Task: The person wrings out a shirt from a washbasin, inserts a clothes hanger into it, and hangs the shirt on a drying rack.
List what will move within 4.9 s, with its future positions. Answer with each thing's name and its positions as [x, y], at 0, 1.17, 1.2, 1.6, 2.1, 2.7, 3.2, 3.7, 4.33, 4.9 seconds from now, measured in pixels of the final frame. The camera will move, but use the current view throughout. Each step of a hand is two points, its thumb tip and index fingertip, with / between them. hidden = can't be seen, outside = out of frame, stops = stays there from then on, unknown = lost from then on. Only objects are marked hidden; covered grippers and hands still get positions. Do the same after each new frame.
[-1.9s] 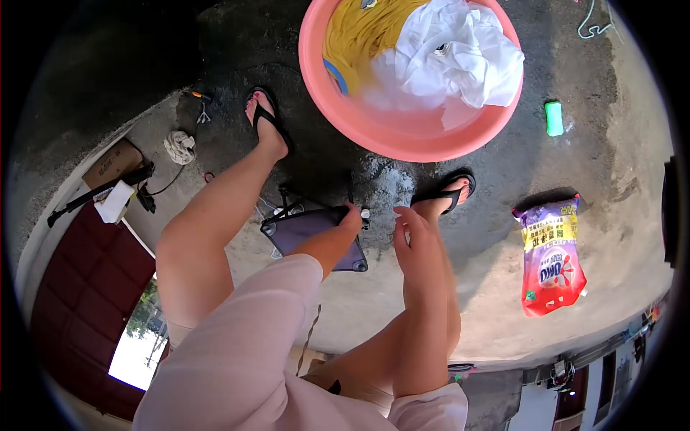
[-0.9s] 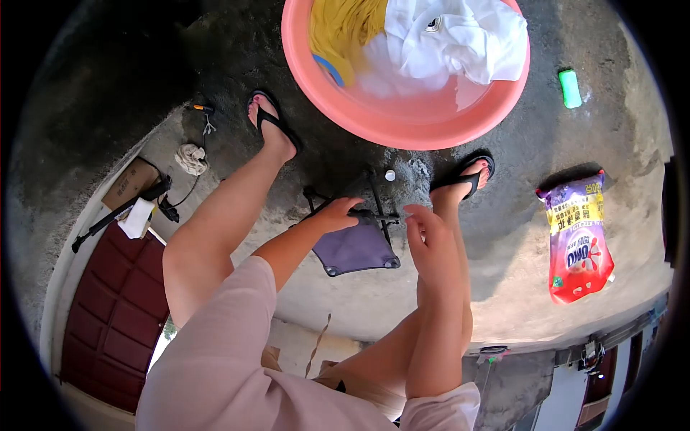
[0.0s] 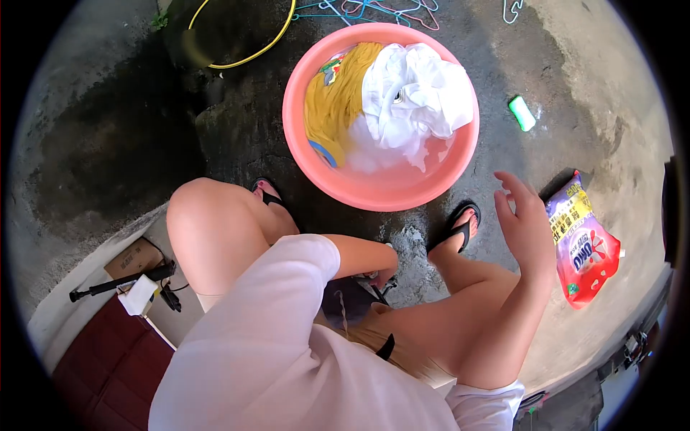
yellow shirt with blue collar: [335, 102] [327, 119] [330, 123] [329, 191] [287, 239] [367, 246] [372, 172] [381, 153] [473, 285] [540, 304]
left hand: [371, 285]/[368, 282] [362, 180]/[360, 170] [369, 181]/[366, 171] [380, 158]/[381, 150] [171, 320]/[210, 302] [250, 223]/[273, 191] [258, 171]/[257, 129] [268, 170]/[264, 124] [468, 249]/[464, 221] [512, 243]/[507, 245]
right hand: [499, 195]/[499, 177] [368, 228]/[367, 209] [371, 228]/[370, 209] [392, 222]/[403, 174] [324, 204]/[338, 159] [477, 229]/[460, 180] [382, 158]/[401, 134] [392, 175]/[402, 146] [479, 313]/[508, 272] [537, 370]/[573, 349]

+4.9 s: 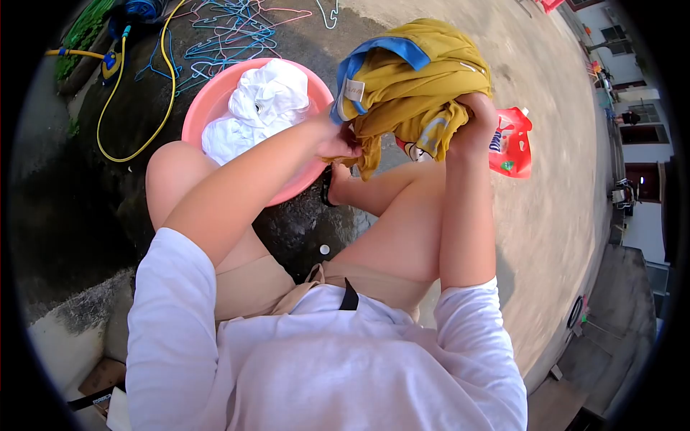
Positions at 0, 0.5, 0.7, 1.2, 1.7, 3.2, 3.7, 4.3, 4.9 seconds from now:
yellow shirt with blue collar: [415, 88] [387, 110] [369, 110] [369, 120] [250, 151] [244, 146] [254, 150] [232, 152] [225, 154]
left hand: [367, 93]/[380, 115] [357, 63]/[400, 82] [362, 75]/[393, 85] [364, 76]/[383, 87] [217, 133]/[222, 140] [124, 202]/[137, 191] [97, 223]/[112, 218] [185, 146]/[180, 144] [185, 154]/[181, 158]
right hand: [455, 93]/[449, 53] [390, 126]/[409, 63] [348, 126]/[364, 80] [362, 78]/[369, 76] [228, 124]/[241, 110] [154, 194]/[151, 190] [237, 166]/[235, 155] [268, 187]/[269, 185] [282, 177]/[286, 175]

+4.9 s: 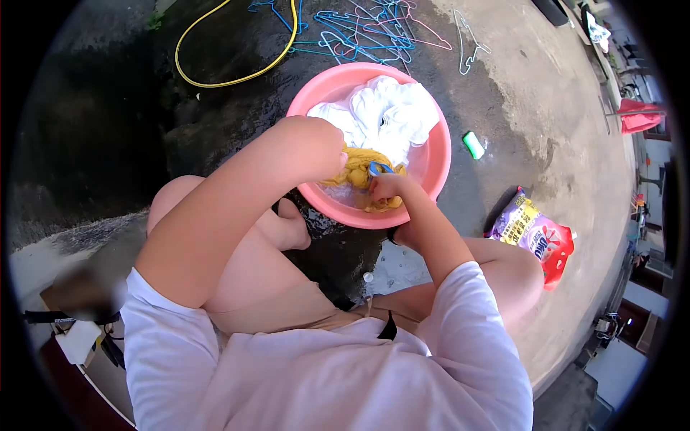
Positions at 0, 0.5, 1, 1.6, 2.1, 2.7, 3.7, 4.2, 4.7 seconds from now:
yellow shirt with blue collar: [364, 172] [411, 202] [420, 173] [419, 179] [437, 201] [432, 206] [427, 163] [434, 178] [446, 178]
left hand: [337, 158]/[322, 154] [374, 178]/[368, 156] [394, 117]/[405, 114] [459, 123]/[456, 123] [414, 163]/[397, 172] [429, 160]/[421, 165] [418, 106]/[417, 93] [372, 111]/[373, 91] [398, 104]/[400, 96]
right hand: [374, 201]/[377, 200] [493, 158]/[485, 156] [517, 138]/[506, 132] [454, 153]/[452, 137] [500, 152]/[505, 139] [500, 172]/[502, 169] [507, 160]/[501, 152] [539, 159]/[552, 154] [535, 160]/[531, 143]

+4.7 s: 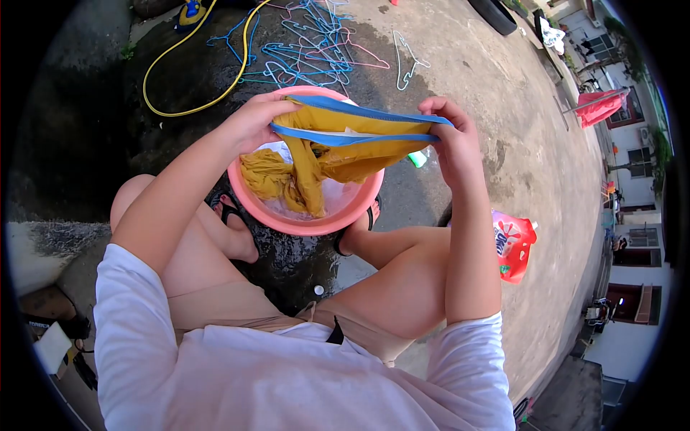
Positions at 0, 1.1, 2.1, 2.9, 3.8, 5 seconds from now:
yellow shirt with blue collar: [329, 149] [302, 181] [291, 174] [317, 155] [296, 119] [264, 107]
left hand: [297, 103]/[304, 99] [280, 193]/[294, 170] [252, 164]/[266, 161] [336, 87]/[346, 82] [343, 122]/[340, 114] [300, 29]/[288, 67]
right hand: [431, 126]/[422, 111] [316, 200]/[311, 175] [333, 196]/[325, 192] [319, 119]/[350, 86] [292, 53]/[299, 53] [257, 129]/[258, 113]

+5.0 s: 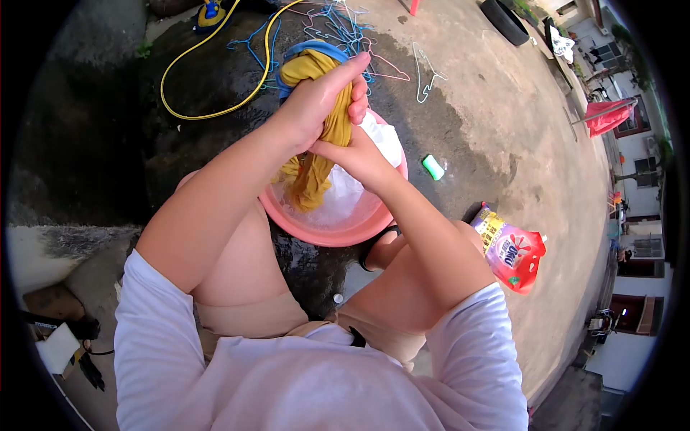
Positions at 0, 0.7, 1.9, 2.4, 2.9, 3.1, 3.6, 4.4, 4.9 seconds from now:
yellow shirt with blue collar: [321, 129] [379, 139] [335, 114] [396, 116] [397, 123] [411, 136] [416, 101] [409, 120] [415, 161]
left hand: [365, 56]/[351, 94] [397, 173]/[391, 171] [371, 75]/[368, 89] [397, 164]/[398, 149] [411, 170]/[401, 161] [397, 195]/[393, 172] [361, 85]/[369, 76] [440, 87]/[456, 60] [468, 114]/[471, 77]
right hand: [311, 150]/[307, 132] [407, 68]/[384, 94] [322, 135]/[325, 126] [401, 84]/[378, 79] [423, 72]/[415, 99] [459, 71]/[446, 91] [489, 85]/[465, 78] [395, 102]/[409, 65] [391, 125]/[384, 96]

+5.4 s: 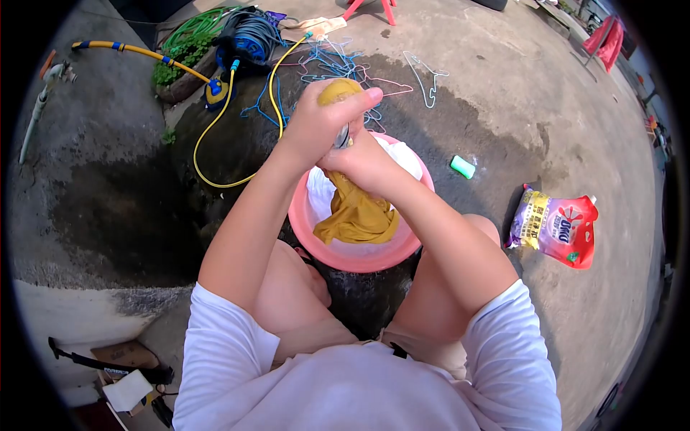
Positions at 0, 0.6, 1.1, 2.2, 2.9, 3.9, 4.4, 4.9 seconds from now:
yellow shirt with blue collar: [351, 189] [353, 141] [331, 172] [343, 146] [334, 140] [367, 157] [381, 127] [368, 146]
left hand: [375, 98]/[362, 110] [378, 168]/[372, 127] [350, 175]/[361, 185] [337, 151]/[339, 117] [364, 150]/[355, 122] [393, 192]/[398, 177] [394, 200]/[394, 171] [381, 184]/[380, 150]
right hand: [312, 158]/[320, 115] [331, 121]/[337, 110] [344, 124]/[322, 94] [368, 172]/[357, 162] [308, 201]/[306, 167] [336, 141]/[343, 142] [346, 124]/[353, 121] [346, 158]/[344, 108]

